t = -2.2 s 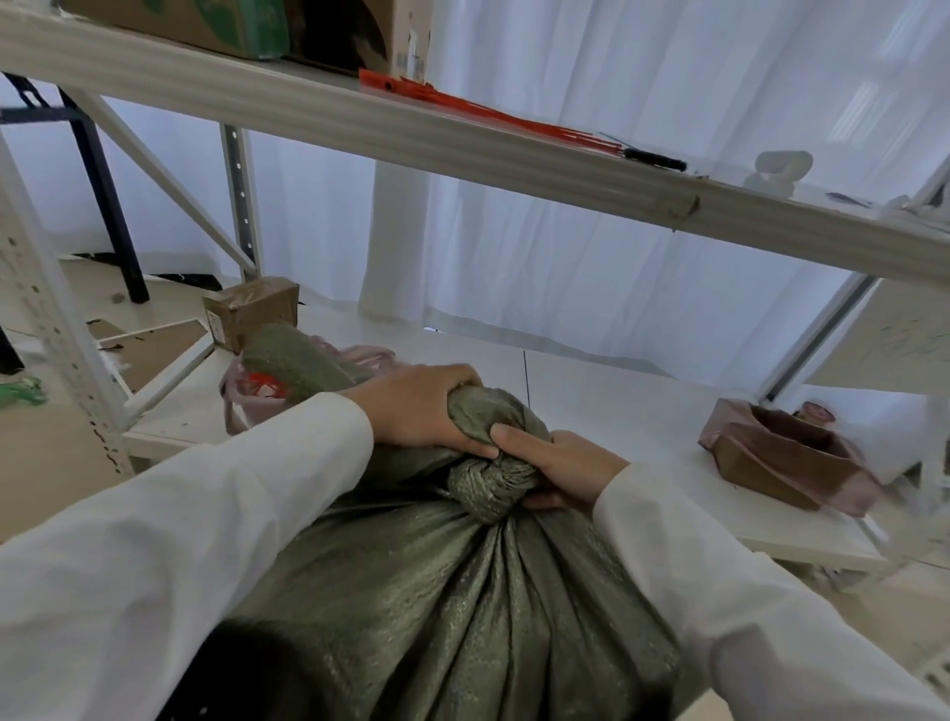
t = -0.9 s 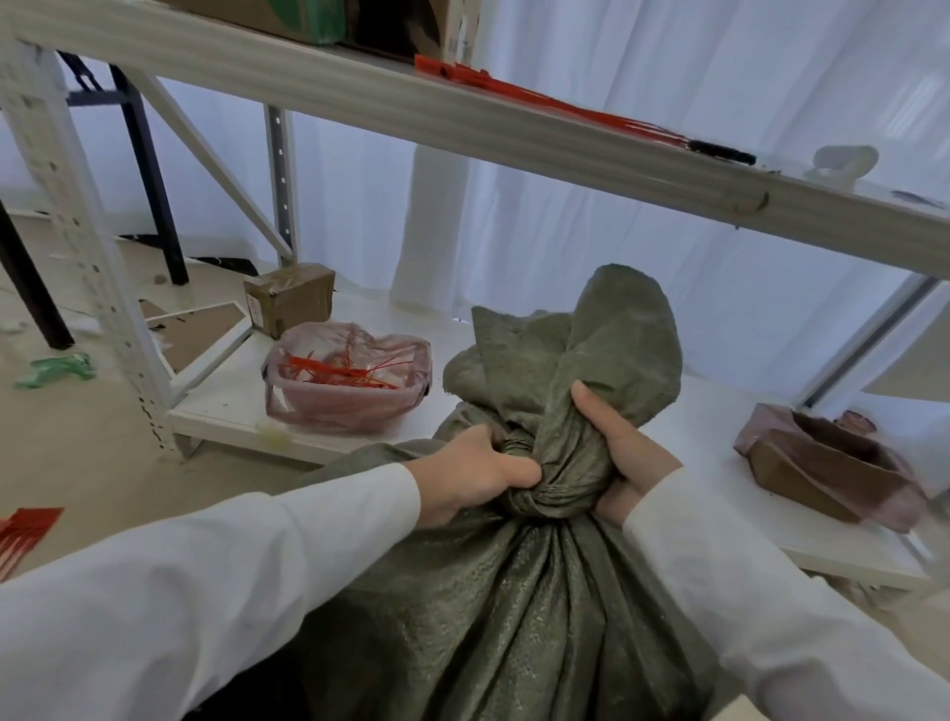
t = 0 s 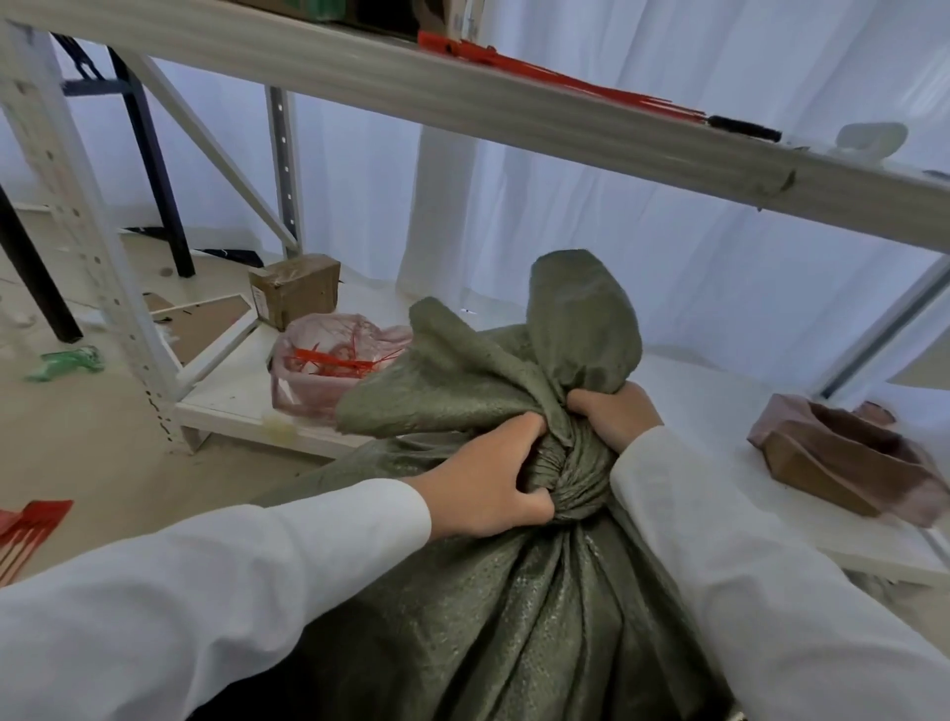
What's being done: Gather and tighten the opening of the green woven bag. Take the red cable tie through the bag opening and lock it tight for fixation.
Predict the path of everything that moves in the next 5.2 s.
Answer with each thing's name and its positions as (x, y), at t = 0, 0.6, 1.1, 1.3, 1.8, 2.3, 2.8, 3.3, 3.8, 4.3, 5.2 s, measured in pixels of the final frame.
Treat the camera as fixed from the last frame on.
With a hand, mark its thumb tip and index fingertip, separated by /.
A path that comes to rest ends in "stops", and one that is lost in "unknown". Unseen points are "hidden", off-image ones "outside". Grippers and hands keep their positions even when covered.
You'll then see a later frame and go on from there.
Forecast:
green woven bag: (531, 562) (523, 586) (518, 562) (511, 556) (516, 547) (503, 529) (525, 567) (518, 563) (510, 562) (506, 556) (503, 509)
left hand: (562, 494)/(554, 457) (502, 528)/(596, 392) (515, 433)/(491, 413) (516, 415)/(482, 419) (522, 461)/(510, 441) (527, 415)/(504, 410) (537, 465)/(525, 418) (554, 488)/(551, 435) (558, 471)/(545, 424) (563, 461)/(537, 405) (530, 479)/(517, 422)
right hand: (567, 402)/(568, 400) (555, 410)/(521, 404) (541, 450)/(545, 410) (488, 498)/(537, 436) (537, 390)/(537, 379) (515, 418)/(527, 362) (509, 472)/(523, 428) (488, 447)/(493, 418) (496, 397)/(530, 376) (564, 298)/(556, 322) (602, 103)/(591, 115)

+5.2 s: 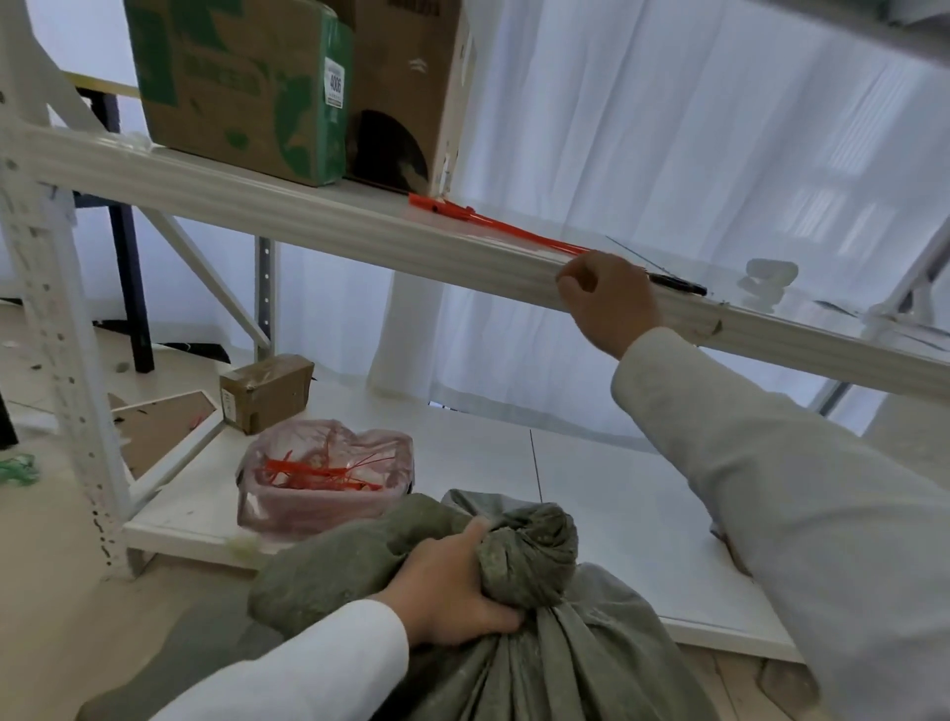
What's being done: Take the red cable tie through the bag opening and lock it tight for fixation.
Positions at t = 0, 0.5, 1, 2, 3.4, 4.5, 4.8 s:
green woven bag: (497, 647) (492, 621) (494, 630) (505, 683) (529, 708) (507, 690) (493, 688)
red cable tie: hidden hidden (522, 232) (500, 432) (417, 520) (570, 566) (522, 590)
left hand: (524, 613)/(505, 547) (531, 584)/(515, 519) (534, 580)/(518, 517) (534, 601)/(522, 535) (541, 615)/(515, 542) (525, 590)/(519, 547) (506, 588)/(520, 560)
right hand: (568, 273)/(559, 279) (557, 235)/(560, 220) (564, 240)/(565, 236) (575, 481)/(560, 485) (582, 560)/(577, 578) (543, 564)/(552, 556) (530, 600)/(538, 609)

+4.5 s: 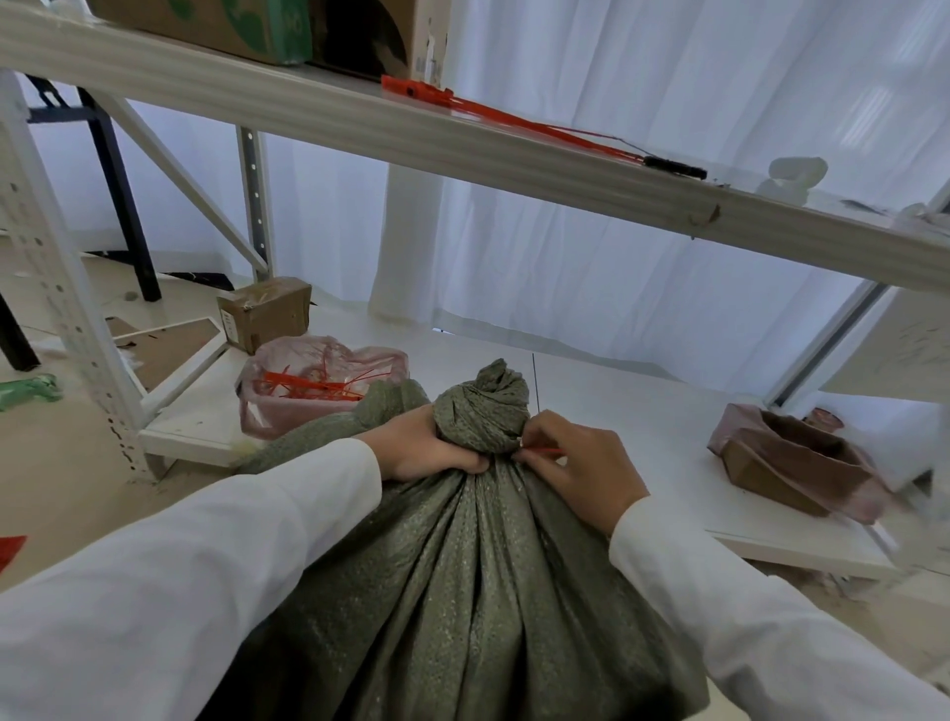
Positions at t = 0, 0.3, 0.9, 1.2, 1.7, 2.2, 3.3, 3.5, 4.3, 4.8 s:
green woven bag: (475, 557) (462, 557) (443, 576) (447, 574) (429, 568) (411, 572) (401, 578) (417, 569) (424, 568) (418, 563)
red cable tie: (540, 452) (489, 470) (436, 516) (419, 503) (403, 464) (389, 489) (406, 412) (401, 438) (416, 433) (406, 418)
left hand: (492, 470)/(494, 439) (478, 472)/(493, 449) (465, 439)/(464, 418) (458, 459)/(456, 430) (401, 437)/(433, 444) (401, 443)/(392, 450) (404, 379)/(392, 391) (401, 423)/(385, 445) (402, 415)/(392, 447) (389, 389)/(396, 424)
right hand: (513, 450)/(524, 443) (495, 478)/(505, 488) (442, 488)/(455, 503) (436, 525)/(450, 506) (403, 475)/(424, 465) (393, 499)/(411, 479) (388, 483)/(410, 471) (396, 473)/(414, 465) (407, 448)/(430, 456) (409, 418)/(431, 446)

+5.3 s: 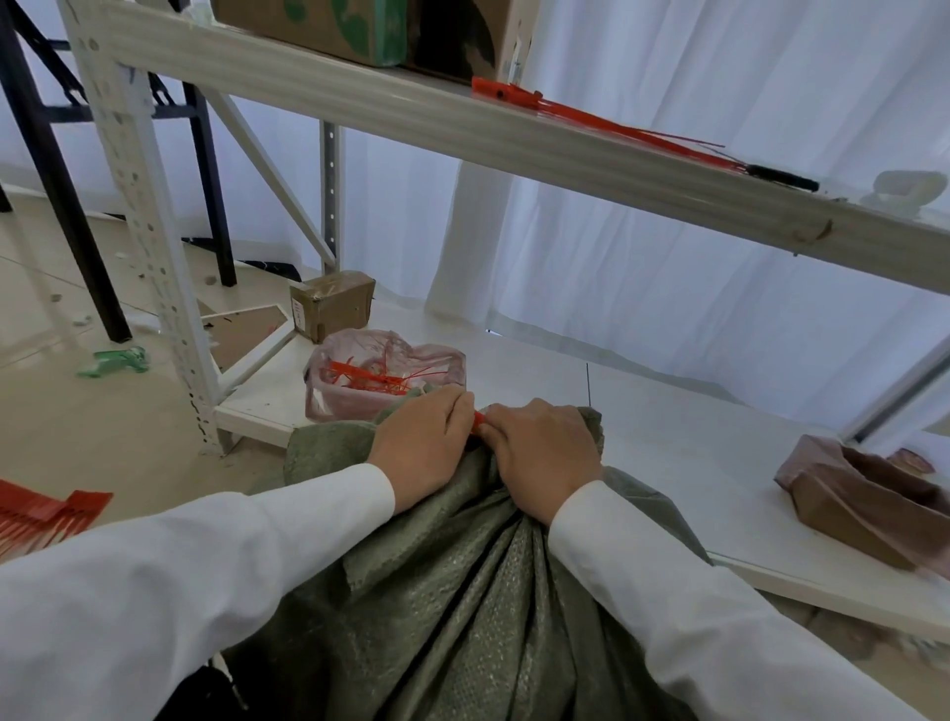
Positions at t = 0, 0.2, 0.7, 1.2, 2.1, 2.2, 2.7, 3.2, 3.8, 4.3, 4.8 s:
red cable tie: (478, 419) (475, 420) (476, 416) (478, 419) (487, 428) (488, 428) (489, 426) (491, 426) (495, 426) (489, 438) (502, 433)
left hand: (470, 385)/(467, 422) (461, 385)/(460, 425) (470, 387)/(459, 419) (475, 397)/(456, 415) (496, 417)/(499, 414) (495, 415)/(502, 429) (489, 407)/(492, 423) (488, 404)/(493, 418) (493, 401)/(495, 422) (488, 407)/(495, 426) (498, 402)/(512, 422)
right hand: (474, 411)/(476, 418) (478, 413)/(480, 426) (484, 417)/(499, 445) (481, 422)/(504, 448) (480, 427)/(511, 458) (477, 427)/(511, 457) (501, 461)/(505, 416) (514, 426)/(527, 389) (525, 405)/(520, 397) (490, 441)/(486, 446) (513, 443)/(520, 434)

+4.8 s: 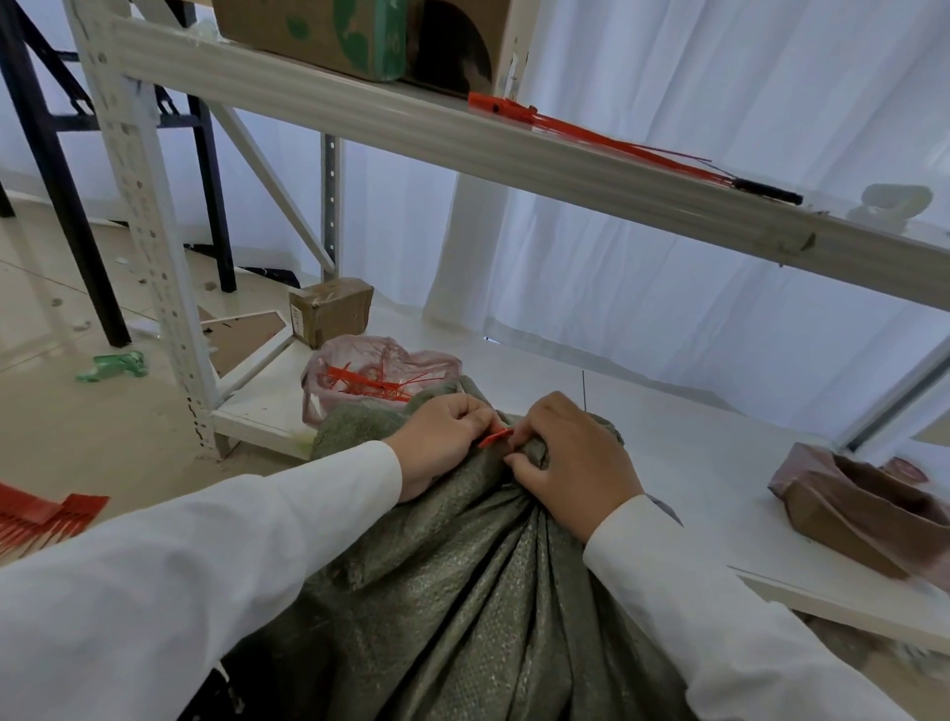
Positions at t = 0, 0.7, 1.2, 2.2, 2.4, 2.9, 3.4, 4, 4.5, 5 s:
green woven bag: (482, 572) (486, 579) (487, 580) (487, 577) (503, 569) (497, 562) (509, 571) (506, 563) (504, 559) (501, 551)
red cable tie: (494, 437) (501, 443) (498, 445) (498, 448) (492, 443) (500, 420) (512, 439) (513, 436) (516, 431) (517, 426)
left hand: (491, 407)/(504, 426) (513, 426)/(509, 425) (503, 415)/(506, 435) (505, 421)/(504, 441) (498, 414)/(498, 439) (492, 396)/(496, 416) (504, 417)/(509, 430) (507, 416)/(506, 427) (507, 411)/(504, 423) (506, 399)/(503, 412)
right hand: (505, 447)/(512, 438) (510, 434)/(510, 441) (513, 477)/(516, 450) (495, 451)/(512, 419) (538, 409)/(570, 392) (549, 448)/(520, 414) (525, 445)/(519, 455) (525, 424)/(516, 439) (516, 430)/(544, 463) (533, 429)/(521, 442)

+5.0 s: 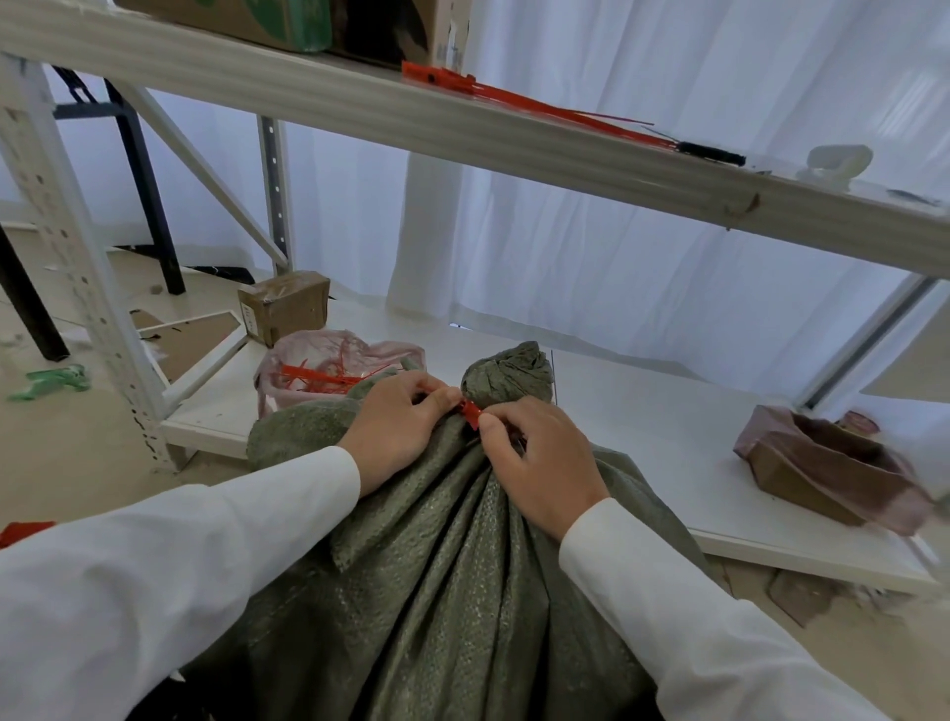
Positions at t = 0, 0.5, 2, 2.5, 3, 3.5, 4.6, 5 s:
green woven bag: (460, 543) (461, 545) (471, 539) (472, 535) (470, 542) (467, 552) (440, 569) (435, 574)
red cable tie: (471, 412) (468, 412) (477, 420) (470, 428) (467, 434) (471, 460) (452, 489) (440, 498)
left hand: (458, 385)/(456, 398) (456, 386)/(455, 399) (458, 382)/(459, 401) (465, 415)/(458, 419) (456, 425)/(456, 432) (456, 439)/(450, 443) (443, 470)/(423, 471) (434, 476)/(422, 476)
right hand: (484, 414)/(475, 428) (453, 422)/(463, 443) (501, 413)/(527, 458) (481, 439)/(500, 414) (462, 426)/(526, 373) (463, 441)/(525, 354) (467, 369)/(461, 406) (468, 387)/(467, 425)

